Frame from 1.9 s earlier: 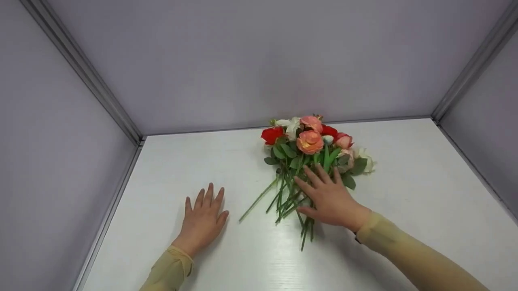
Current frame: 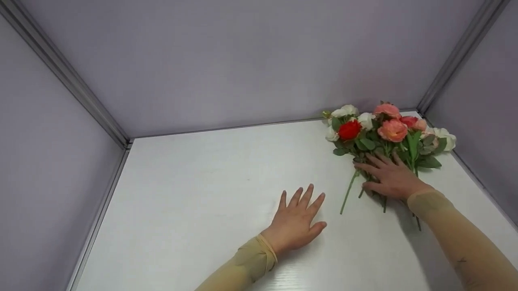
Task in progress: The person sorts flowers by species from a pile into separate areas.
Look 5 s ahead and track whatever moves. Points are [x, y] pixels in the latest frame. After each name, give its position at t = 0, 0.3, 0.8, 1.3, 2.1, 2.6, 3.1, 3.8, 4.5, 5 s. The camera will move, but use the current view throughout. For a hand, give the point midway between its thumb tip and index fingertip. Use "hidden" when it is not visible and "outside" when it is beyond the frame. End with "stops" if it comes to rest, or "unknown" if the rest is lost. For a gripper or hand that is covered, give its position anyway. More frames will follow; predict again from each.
coral rose stem with two blooms: [392, 146] [389, 147] [390, 147] [390, 147] [390, 147] [391, 140] [292, 148] [259, 158] stops
right hand: [357, 173] [357, 172] [367, 166] [399, 176] [386, 182] [384, 174] [302, 190] [275, 220] stops

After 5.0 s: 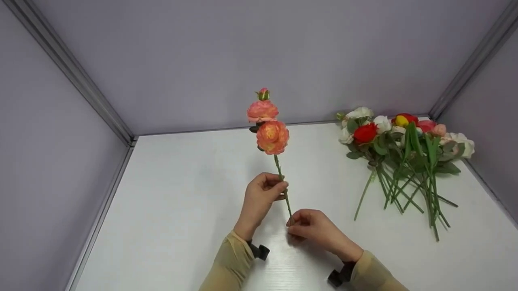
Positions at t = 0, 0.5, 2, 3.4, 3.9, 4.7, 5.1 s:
coral rose stem with two blooms: [276, 158] [231, 159] [156, 173] stops
yellow tulip: [417, 153] [417, 153] [417, 153] [417, 153] [422, 158] [316, 158] [273, 168]
left hand: [286, 180] [235, 176] [193, 169] [365, 252] unknown
right hand: [288, 226] [284, 207] [295, 190] [435, 193] [435, 192] [334, 197] [297, 208]

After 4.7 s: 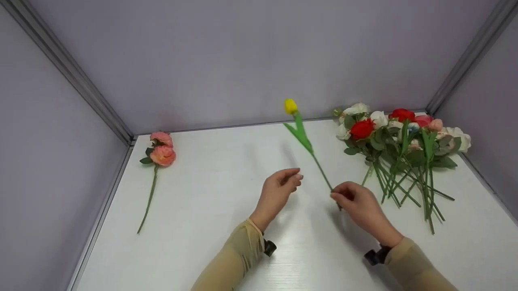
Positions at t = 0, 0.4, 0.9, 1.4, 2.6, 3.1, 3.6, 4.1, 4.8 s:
yellow tulip: [312, 154] [270, 164] [273, 166] [277, 166] [213, 173] [213, 171] stops
left hand: [301, 172] [277, 166] [279, 170] [282, 174] [215, 176] [215, 173] [218, 172] [220, 166] [323, 206]
right hand: [332, 192] [295, 204] [289, 209] [289, 210] [264, 198] [271, 200] [276, 201] [314, 184] unknown

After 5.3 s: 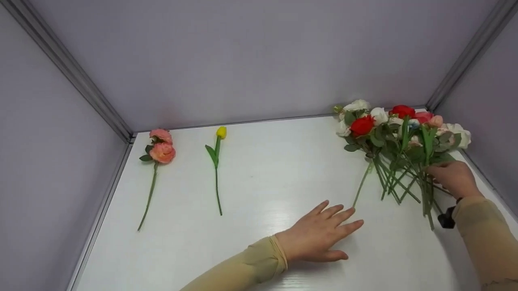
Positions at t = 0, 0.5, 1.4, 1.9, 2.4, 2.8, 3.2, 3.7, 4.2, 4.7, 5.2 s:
pale pink tulip: [427, 159] [405, 147] [311, 156] [311, 164] [304, 168] [290, 172] [231, 165] [221, 166] stops
left hand: [355, 237] [330, 209] [308, 208] [308, 217] [302, 207] [288, 201] [236, 182] [223, 181] [225, 179] [272, 175] [324, 212]
right hand: [424, 168] [397, 153] [308, 172] [308, 171] [301, 177] [288, 178] [273, 180] [265, 190] [284, 186] [342, 164] [393, 155]

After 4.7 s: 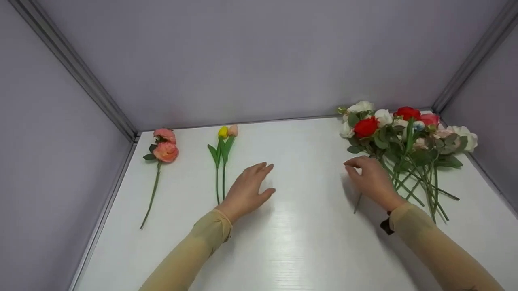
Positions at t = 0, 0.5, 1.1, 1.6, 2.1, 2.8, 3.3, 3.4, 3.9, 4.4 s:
white and blue tulip: [407, 154] [407, 154] [406, 154] [407, 146] [344, 150] [298, 165] [299, 169] [300, 169] [300, 171] [294, 172]
left hand: [274, 176] [326, 214] [342, 235] [334, 222] [311, 202] [296, 211] [297, 217] [297, 217] [297, 217] [290, 210]
right hand: [344, 166] [397, 158] [402, 160] [399, 149] [341, 152] [297, 171] [298, 174] [298, 174] [298, 175] [293, 175]

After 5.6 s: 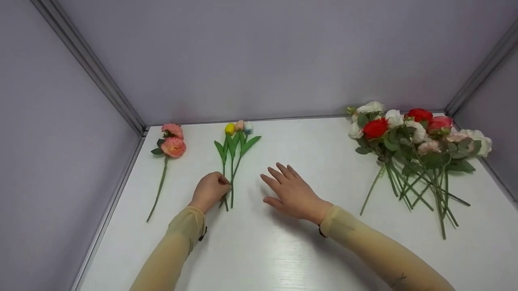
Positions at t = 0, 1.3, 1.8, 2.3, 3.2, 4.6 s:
blush pink rose stem with bud: [443, 166] [443, 166] hidden hidden [369, 144] [297, 153]
left hand: [230, 184] [371, 222] unknown

